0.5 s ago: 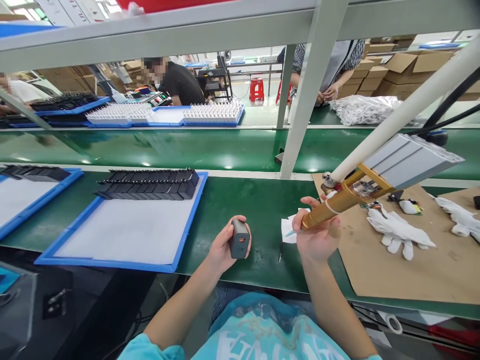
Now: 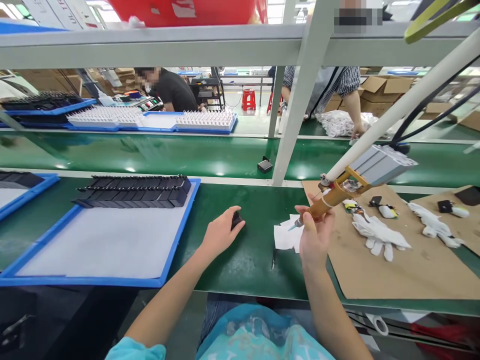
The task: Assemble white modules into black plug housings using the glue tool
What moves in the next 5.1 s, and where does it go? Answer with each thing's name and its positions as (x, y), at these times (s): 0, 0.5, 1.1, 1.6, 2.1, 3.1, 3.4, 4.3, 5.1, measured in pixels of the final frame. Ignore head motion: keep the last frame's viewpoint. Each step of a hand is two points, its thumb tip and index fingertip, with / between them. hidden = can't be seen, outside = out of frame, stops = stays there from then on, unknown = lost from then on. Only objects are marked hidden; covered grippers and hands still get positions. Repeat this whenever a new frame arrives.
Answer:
gold and silver glue dispenser: (347, 186) (357, 169) (372, 170) (363, 174) (362, 167) (294, 163) stops
black plug housing with module: (236, 220) (239, 212) (239, 212) (239, 215) (240, 218) (243, 249) (250, 252) (260, 253) (248, 257)
black plug housing with module: (265, 165) (265, 165) (265, 169) (266, 203) (265, 207) stops
left hand: (242, 221)/(240, 210) (255, 178)/(245, 167) (259, 182)/(257, 168) (258, 216)/(269, 197) (244, 224)/(245, 215) (240, 237)/(248, 238) (225, 231)/(232, 229) (246, 288)/(243, 235) (263, 268)/(250, 238)
right hand: (306, 212)/(316, 202) (312, 207)/(323, 194) (312, 211)/(320, 197) (311, 209)/(321, 195) (313, 208)/(340, 191) (249, 258)/(244, 244) (258, 266)/(252, 247) (270, 258)/(268, 245) (260, 257)/(244, 256)

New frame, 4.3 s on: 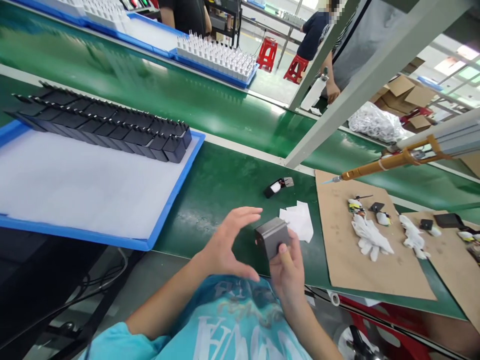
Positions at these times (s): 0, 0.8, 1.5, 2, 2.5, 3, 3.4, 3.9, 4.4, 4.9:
gold and silver glue dispenser: (411, 156) (411, 156) (411, 156) (411, 156) (411, 156) (411, 156) (411, 156) (411, 156) (411, 156) (468, 147)
black plug housing with module: (273, 238) (266, 243) (256, 244) (259, 246) (258, 238) (211, 247) (43, 150) outside outside (20, 121)
left hand: (262, 277)/(261, 217) (275, 255)/(266, 220) (264, 255)/(258, 220) (265, 258)/(254, 224) (256, 249)/(251, 224) (227, 237)/(229, 208) (91, 166)/(84, 143) (53, 126)/(15, 108) unknown
right hand: (281, 244)/(279, 230) (271, 241)/(252, 236) (263, 238)/(249, 237) (265, 239)/(253, 240) (270, 239)/(264, 230) (229, 245)/(227, 228) (233, 237)/(229, 223) (234, 234)/(229, 220) (292, 194)/(307, 180) (366, 166)/(389, 154)

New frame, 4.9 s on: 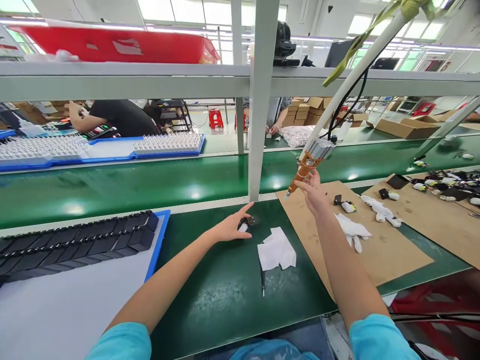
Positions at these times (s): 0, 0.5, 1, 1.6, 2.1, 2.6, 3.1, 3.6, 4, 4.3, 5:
gold and silver glue dispenser: (307, 163) (305, 185) (292, 226) (285, 246) (288, 244) (286, 246) (294, 242) (319, 218) (332, 209) (333, 207) (326, 205)
black plug housing with module: (245, 225) (230, 272) (229, 294) (231, 288) (233, 286) (239, 285) (230, 279) (231, 270) (233, 271) (228, 277) (235, 288)
left hand: (251, 236)/(253, 203) (241, 288)/(243, 261) (235, 299)/(230, 280) (238, 293)/(230, 278) (241, 290)/(231, 278) (250, 285)/(239, 274) (238, 286)/(232, 271) (237, 266)/(242, 257) (232, 273)/(239, 253) (237, 275)/(237, 267) (243, 279)/(242, 269)
right hand: (295, 181)/(308, 165) (281, 200)/(282, 185) (268, 234)/(259, 220) (275, 247)/(262, 232) (279, 250)/(264, 233) (273, 254)/(260, 244) (288, 243)/(266, 228) (296, 230)/(281, 223) (299, 230)/(285, 218) stops

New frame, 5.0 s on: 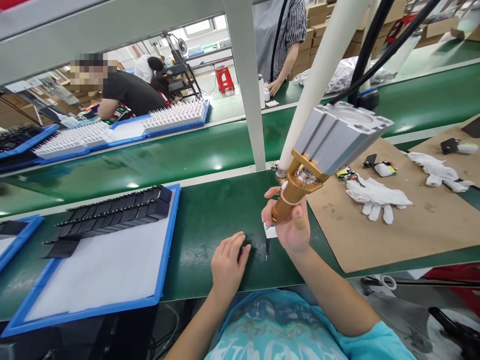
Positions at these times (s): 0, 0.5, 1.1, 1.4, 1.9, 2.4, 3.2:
gold and silver glue dispenser: (303, 177) (306, 175) (306, 172) (309, 171) (312, 171) (310, 170) (310, 167)
black plug housing with module: (240, 252) (236, 244) (234, 246) (232, 245) (235, 247) (240, 248) (233, 251)
left hand: (246, 245)/(245, 237) (238, 241)/(242, 233) (238, 243)/(237, 230) (237, 241)/(238, 237) (241, 243)/(241, 237) (245, 247)/(241, 229) (224, 234)/(237, 217)

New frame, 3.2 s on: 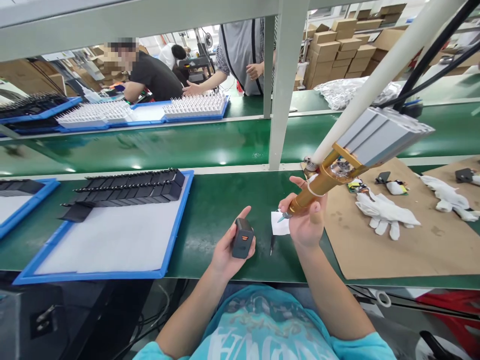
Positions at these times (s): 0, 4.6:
gold and silver glue dispenser: (336, 168) (338, 120)
right hand: (314, 201)/(310, 187) (328, 230)/(332, 217)

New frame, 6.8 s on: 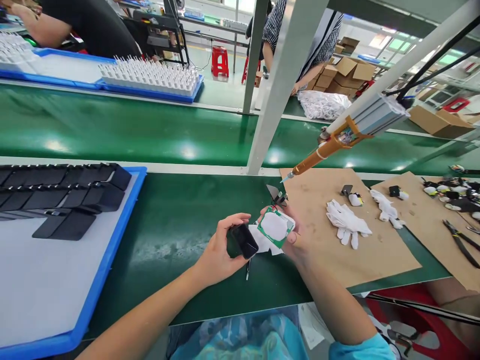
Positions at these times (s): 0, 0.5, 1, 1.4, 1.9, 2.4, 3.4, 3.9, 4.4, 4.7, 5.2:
black plug housing shell: (244, 241) (252, 240) (250, 248) (249, 249) (248, 250) (248, 251) (247, 253) (241, 245) (240, 237) (243, 228) (242, 226)
white circuit module with black cap: (275, 226) (271, 235) (265, 242) (262, 247) (259, 249) (260, 251) (259, 252) (255, 245) (251, 236) (250, 229) (249, 229)
left hand: (252, 251)/(243, 225) (254, 255)/(253, 224) (257, 261)/(256, 225) (252, 261)/(256, 227) (250, 260)/(255, 227) (246, 260)/(257, 229) (246, 259)/(257, 230) (247, 252)/(254, 224) (245, 242)/(252, 218) (244, 235)/(248, 214) (244, 229)/(248, 212)
right hand: (288, 237)/(272, 199) (282, 252)/(269, 208) (270, 262)/(273, 216) (263, 269)/(275, 223) (259, 270)/(273, 229) (260, 272)/(276, 230) (256, 275)/(271, 233) (252, 265)/(258, 222) (248, 246)/(247, 210) (246, 241)/(250, 208) (245, 241)/(247, 208)

